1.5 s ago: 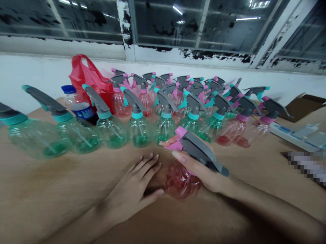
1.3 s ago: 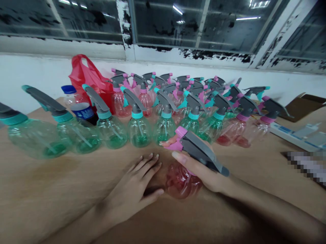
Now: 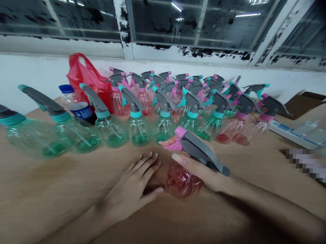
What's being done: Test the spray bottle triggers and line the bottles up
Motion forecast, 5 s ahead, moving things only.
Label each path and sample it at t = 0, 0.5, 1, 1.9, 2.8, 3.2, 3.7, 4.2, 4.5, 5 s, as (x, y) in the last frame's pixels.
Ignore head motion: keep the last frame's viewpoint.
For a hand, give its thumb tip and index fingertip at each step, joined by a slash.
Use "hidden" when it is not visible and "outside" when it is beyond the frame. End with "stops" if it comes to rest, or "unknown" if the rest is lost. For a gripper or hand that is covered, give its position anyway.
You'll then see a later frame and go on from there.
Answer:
right hand: (173, 160)/(168, 148) (174, 158)/(173, 154) (173, 156)/(169, 146) (173, 157)/(169, 147) (175, 155)/(177, 156) (174, 158)/(170, 147) (174, 158)/(170, 146) (174, 157)/(169, 146) (175, 157)/(171, 147) (175, 157)/(172, 148)

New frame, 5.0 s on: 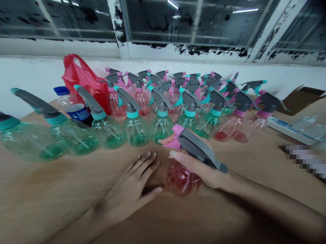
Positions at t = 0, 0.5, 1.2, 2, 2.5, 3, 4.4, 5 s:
pink spray bottle with grey and pink trigger head: (186, 167) (188, 167) (188, 177) (279, 174) outside (300, 116) (290, 123) (290, 123)
left hand: (159, 189)/(159, 163) (159, 190)/(159, 163) (160, 188)/(159, 162) (194, 186)/(196, 167) (245, 182)/(251, 168) (254, 169)/(259, 157) (183, 185)/(187, 167) (15, 170)/outside
right hand: (172, 157)/(169, 148) (172, 158)/(167, 146) (172, 167)/(168, 146) (236, 177)/(227, 160) (308, 146)/(300, 142) (282, 117)/(280, 116) (199, 168)/(195, 157) (86, 195)/(82, 189)

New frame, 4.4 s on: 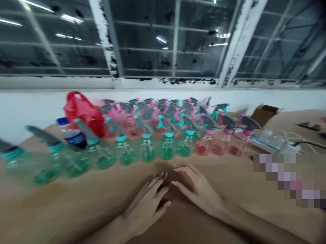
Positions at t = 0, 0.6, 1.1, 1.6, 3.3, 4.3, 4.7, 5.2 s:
green spray bottle with grey and teal trigger head: (28, 165) (28, 165) (24, 176) (59, 211) (143, 186) (143, 184) stops
left hand: (168, 202)/(172, 184) (15, 197)/outside (38, 183)/(12, 171) (66, 231)/(48, 203) (150, 174)/(161, 160) (150, 175)/(159, 163) (152, 170)/(159, 158) (154, 171)/(161, 149)
right hand: (178, 183)/(175, 174) (77, 218)/(74, 212) (81, 221)/(79, 216) (91, 230)/(94, 212) (160, 205)/(157, 172) (163, 197)/(158, 176) stops

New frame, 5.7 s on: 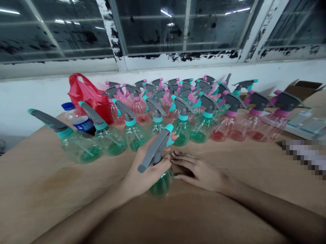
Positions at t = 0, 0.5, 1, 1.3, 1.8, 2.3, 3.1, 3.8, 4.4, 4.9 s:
left hand: (168, 158)/(177, 133) (168, 156)/(178, 136) (167, 155)/(176, 144) (169, 155)/(174, 134) (166, 156)/(171, 131) (166, 155)/(173, 133) (166, 157)/(175, 143) (167, 155)/(172, 141) (170, 156)/(176, 138) (168, 154)/(175, 136)

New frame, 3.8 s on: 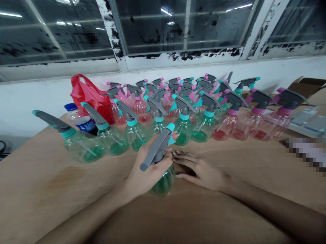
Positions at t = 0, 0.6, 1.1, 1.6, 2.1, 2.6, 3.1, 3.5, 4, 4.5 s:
green spray bottle with grey and teal trigger head: (160, 167) (160, 168) (160, 168) (160, 168) (160, 168) (160, 168) (160, 167) (159, 166) (160, 167) (124, 183)
left hand: (168, 154)/(173, 141) (171, 155)/(178, 137) (170, 153)/(176, 135) (169, 155)/(174, 148) (167, 154)/(173, 147) (167, 155)/(173, 147) (168, 152)/(174, 146) (167, 151)/(172, 146) (175, 158)/(170, 139) (124, 188)/(126, 169)
right hand: (179, 179)/(172, 159) (179, 178)/(172, 159) (179, 178)/(172, 159) (179, 179)/(171, 159) (179, 179)/(172, 159) (179, 179)/(172, 159) (179, 178)/(172, 159) (179, 178)/(172, 160) (179, 177)/(172, 160) (154, 176)/(149, 167)

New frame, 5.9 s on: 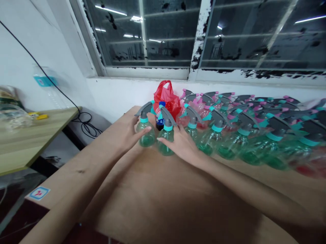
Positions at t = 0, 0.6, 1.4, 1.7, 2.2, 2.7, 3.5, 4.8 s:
green spray bottle with grey and teal trigger head: (167, 136) (200, 171) (264, 170) (267, 168) (267, 169) (265, 168) (265, 168) hidden
right hand: (160, 138)/(171, 125) (189, 174)/(197, 161) (265, 198)/(250, 170) (264, 194)/(248, 174) stops

